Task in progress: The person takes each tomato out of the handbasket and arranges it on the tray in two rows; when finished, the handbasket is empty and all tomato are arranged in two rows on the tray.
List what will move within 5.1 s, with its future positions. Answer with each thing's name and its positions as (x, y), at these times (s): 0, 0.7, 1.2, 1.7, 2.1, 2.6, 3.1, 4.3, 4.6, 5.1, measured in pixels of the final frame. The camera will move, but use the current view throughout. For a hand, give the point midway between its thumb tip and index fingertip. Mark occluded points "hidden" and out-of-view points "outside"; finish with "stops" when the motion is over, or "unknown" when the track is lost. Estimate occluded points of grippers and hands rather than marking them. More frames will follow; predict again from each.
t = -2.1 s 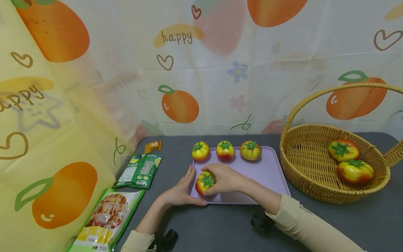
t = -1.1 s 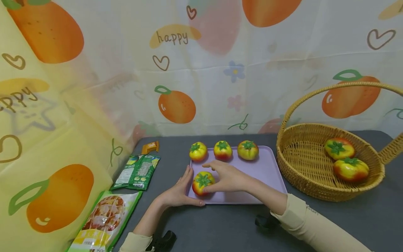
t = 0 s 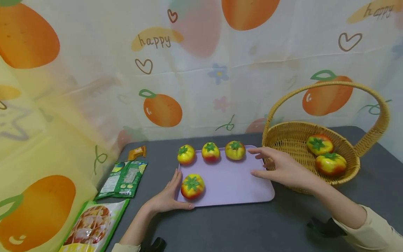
yellow-red tomato: (320, 145) (320, 145) (319, 144) (318, 144) (317, 144) (308, 144) (299, 147) (278, 150) (268, 154) (250, 165)
right hand: (245, 161) (302, 142) (307, 143) (307, 143) (306, 142) (297, 142) (288, 145) (268, 149) (258, 153) (240, 164)

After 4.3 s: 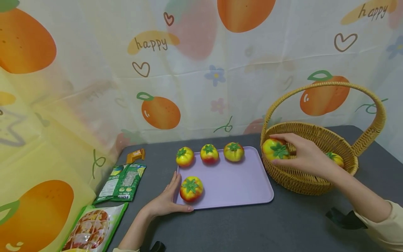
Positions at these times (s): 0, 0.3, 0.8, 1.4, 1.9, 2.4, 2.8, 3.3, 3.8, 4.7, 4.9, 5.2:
yellow-red tomato: (276, 150) (266, 156) (248, 166) (230, 179) (221, 185) (219, 186) stops
right hand: (266, 150) (256, 154) (238, 165) (222, 178) (213, 182) (210, 183) (213, 181) (233, 170) (283, 151) (310, 157) (311, 158) (312, 159)

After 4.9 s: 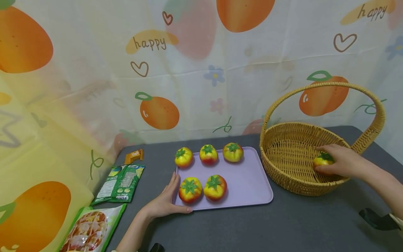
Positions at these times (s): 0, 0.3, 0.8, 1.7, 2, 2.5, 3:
yellow-red tomato: (326, 164) (326, 164) (326, 164) (307, 162) (300, 161) (289, 157) (272, 162)
right hand: (310, 158) (311, 160) (312, 160) (293, 158) (286, 158) (276, 154) (260, 158)

